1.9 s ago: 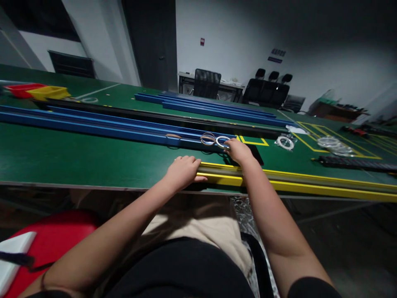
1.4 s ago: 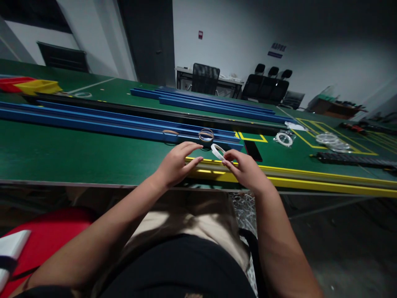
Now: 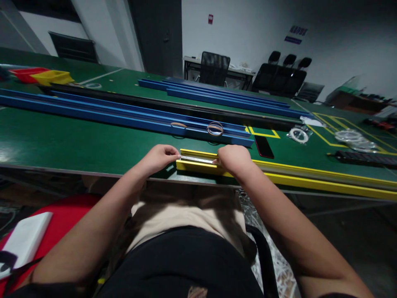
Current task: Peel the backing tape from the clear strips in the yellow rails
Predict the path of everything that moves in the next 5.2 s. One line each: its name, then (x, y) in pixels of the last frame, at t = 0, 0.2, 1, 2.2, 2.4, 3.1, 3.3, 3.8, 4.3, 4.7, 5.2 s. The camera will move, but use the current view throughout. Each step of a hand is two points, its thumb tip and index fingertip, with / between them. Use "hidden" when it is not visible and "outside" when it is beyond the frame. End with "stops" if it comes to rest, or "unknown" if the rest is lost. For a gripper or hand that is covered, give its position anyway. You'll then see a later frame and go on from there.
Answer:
long yellow channel rail: (288, 175) (286, 175) (287, 175) (309, 183) (299, 182) (286, 178) (284, 177) (267, 177) (227, 173) (223, 171) (233, 175)
white tape roll: hidden hidden (243, 161) (251, 168) (240, 167) (258, 163) (255, 164) (250, 167) (255, 168) (259, 168) (244, 170)
left hand: (182, 157)/(179, 158) (182, 158)/(179, 160) (182, 158)/(181, 155) (196, 161)/(195, 159) (170, 158)/(167, 157) (200, 163)/(199, 160) (217, 167)/(221, 164) (200, 162)/(197, 161) (170, 162)/(166, 160) (198, 167)/(197, 164) (216, 167)/(215, 165)
right hand: (215, 162)/(222, 159) (214, 162)/(220, 158) (216, 158)/(216, 156) (234, 163)/(235, 158) (231, 167)/(239, 163) (233, 163)/(231, 162) unknown

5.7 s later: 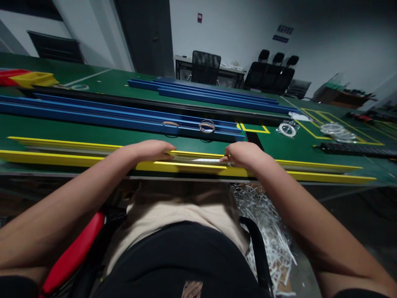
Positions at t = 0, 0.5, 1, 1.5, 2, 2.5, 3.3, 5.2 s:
long yellow channel rail: (198, 164) (199, 163) (200, 167) (178, 164) (173, 165) (157, 161) (150, 165) (134, 160)
left hand: (173, 158)/(171, 156) (179, 159)/(179, 155) (213, 162)/(212, 160) (186, 159)/(183, 158) (178, 160)/(176, 157) (212, 162)/(209, 160) (169, 159)/(165, 158) (205, 163)/(203, 160)

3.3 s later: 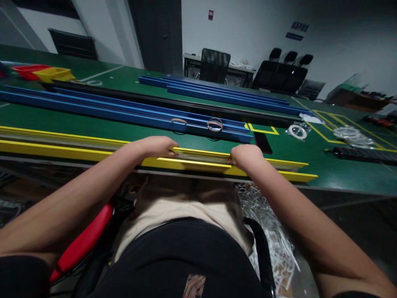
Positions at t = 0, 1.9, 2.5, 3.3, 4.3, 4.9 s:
long yellow channel rail: (158, 161) (144, 155) (136, 151) (123, 152) (131, 154) (132, 154)
white tape roll: hidden (260, 162) (252, 163) hidden (243, 156) (243, 157)
left hand: (177, 156)/(173, 155) (212, 162)/(210, 159) (201, 159)/(197, 157) (208, 161)/(208, 158) (220, 162)/(220, 159) (220, 162)/(220, 159)

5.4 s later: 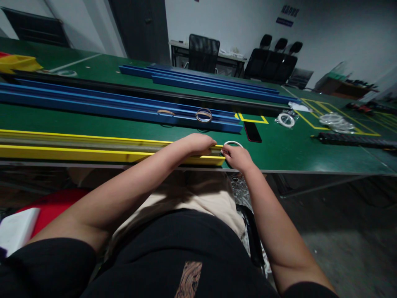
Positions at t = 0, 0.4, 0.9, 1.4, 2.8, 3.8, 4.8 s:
long yellow channel rail: (115, 149) (115, 150) (114, 149) (113, 149) (105, 149) (90, 147) hidden
white tape roll: (233, 147) (234, 146) (236, 142) (231, 141) (229, 140) (228, 135) (216, 132)
right hand: (222, 152)/(222, 152) (225, 150)/(224, 150) (228, 146)/(226, 140) (228, 145)/(229, 137) (226, 149)/(223, 145) (233, 141)/(228, 138) (195, 135)/(198, 128)

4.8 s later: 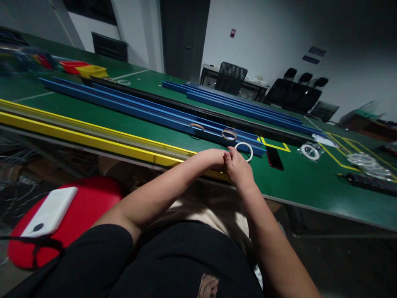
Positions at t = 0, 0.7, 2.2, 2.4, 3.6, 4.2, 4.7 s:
long yellow channel rail: hidden (137, 145) (179, 153) (180, 154) (181, 154) (180, 155) (197, 159)
black smartphone with red edge: (275, 158) (275, 158) (271, 150) (269, 150) (270, 151) (277, 159) (277, 159)
right hand: (226, 153)/(228, 146) (278, 168)/(277, 171) (268, 158)/(275, 144) (268, 158)/(275, 144) (266, 158)/(272, 144) (242, 151)/(242, 151) (248, 163)/(246, 165)

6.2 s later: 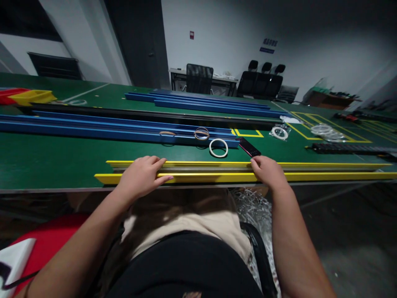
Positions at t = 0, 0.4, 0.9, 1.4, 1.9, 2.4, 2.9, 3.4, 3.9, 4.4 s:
long yellow channel rail: (242, 172) (251, 171) (252, 171) (251, 171) (267, 172) (294, 173) (268, 171) (249, 169) stops
left hand: (172, 176)/(167, 162) (182, 175)/(176, 161) (182, 175)/(176, 161) (182, 175)/(176, 161) (151, 177)/(151, 159) (168, 168)/(169, 161) (180, 172)/(175, 171) (166, 168)/(162, 172) (158, 176)/(164, 173) (155, 176)/(164, 173)
right hand: (255, 160)/(254, 164) (262, 152)/(258, 149) (259, 154)/(255, 152) (258, 147)/(254, 145) (218, 164)/(221, 164) (261, 166)/(259, 164) (225, 169)/(229, 164) (219, 167)/(218, 161) stops

